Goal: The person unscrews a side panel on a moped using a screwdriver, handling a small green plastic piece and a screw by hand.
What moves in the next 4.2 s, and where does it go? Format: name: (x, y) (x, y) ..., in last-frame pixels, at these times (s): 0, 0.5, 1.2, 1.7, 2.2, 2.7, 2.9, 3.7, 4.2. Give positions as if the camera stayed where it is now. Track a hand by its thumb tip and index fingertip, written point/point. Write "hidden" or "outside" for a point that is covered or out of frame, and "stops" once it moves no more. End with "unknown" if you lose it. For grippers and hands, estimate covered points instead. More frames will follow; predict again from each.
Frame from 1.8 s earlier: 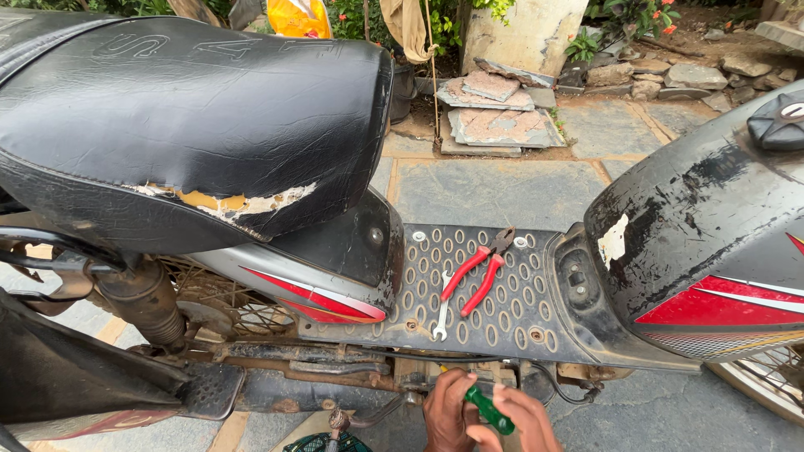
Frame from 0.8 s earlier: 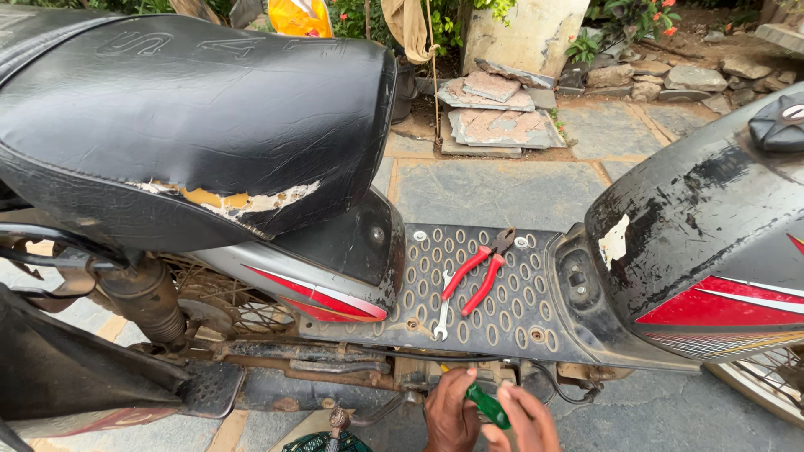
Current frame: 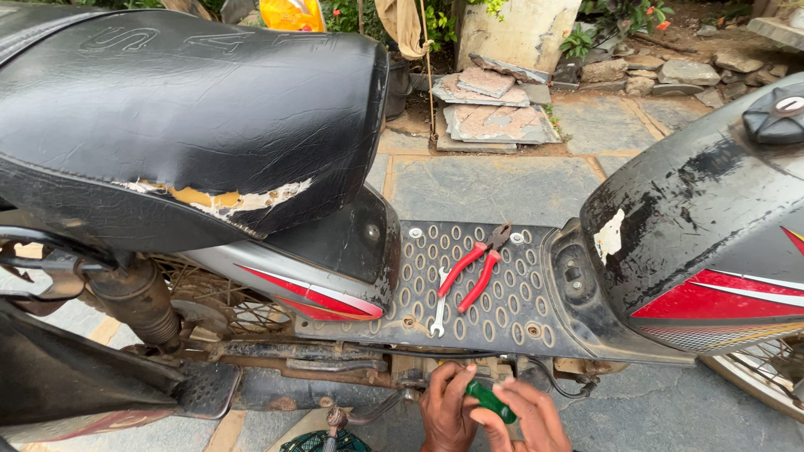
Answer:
left hand: (480, 387)/(470, 364) (463, 390)/(464, 367) (463, 380)/(459, 368) (467, 387)/(461, 370) (462, 386)/(464, 368) (466, 386)/(459, 374) (468, 391)/(457, 370) (463, 395)/(458, 374) (479, 390)/(459, 373)
right hand: (482, 413)/(500, 391) (477, 425)/(508, 397) (475, 418)/(497, 398) (477, 420)/(508, 398) (475, 435)/(499, 400) (475, 440)/(500, 405) (482, 424)/(502, 402) (486, 440)/(489, 408) (475, 423)/(497, 400)

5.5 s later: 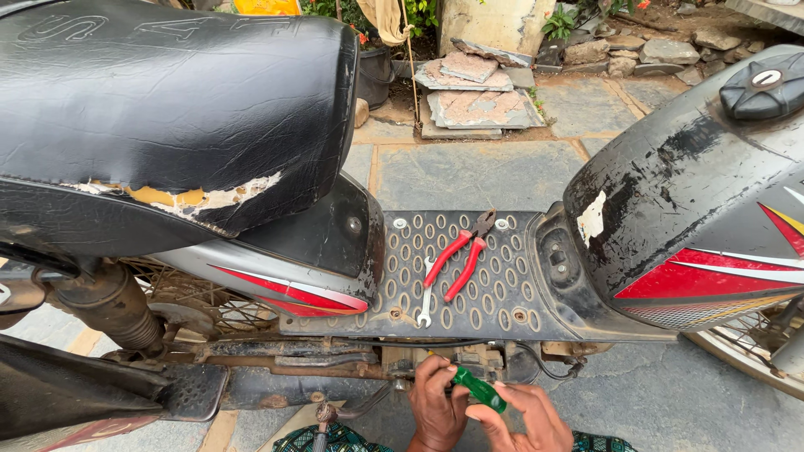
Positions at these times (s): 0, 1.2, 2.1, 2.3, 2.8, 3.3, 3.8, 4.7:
green-handled screwdriver: (470, 383) (467, 382) (469, 385) (470, 393) (467, 401) (466, 401) (467, 400) (468, 393)
right hand: (475, 402)/(495, 379) (483, 407)/(493, 386) (486, 411)/(494, 392) (475, 417)/(501, 399) (462, 425)/(490, 400) (458, 436)/(482, 402) (467, 432)/(488, 403) (476, 421)/(490, 399)

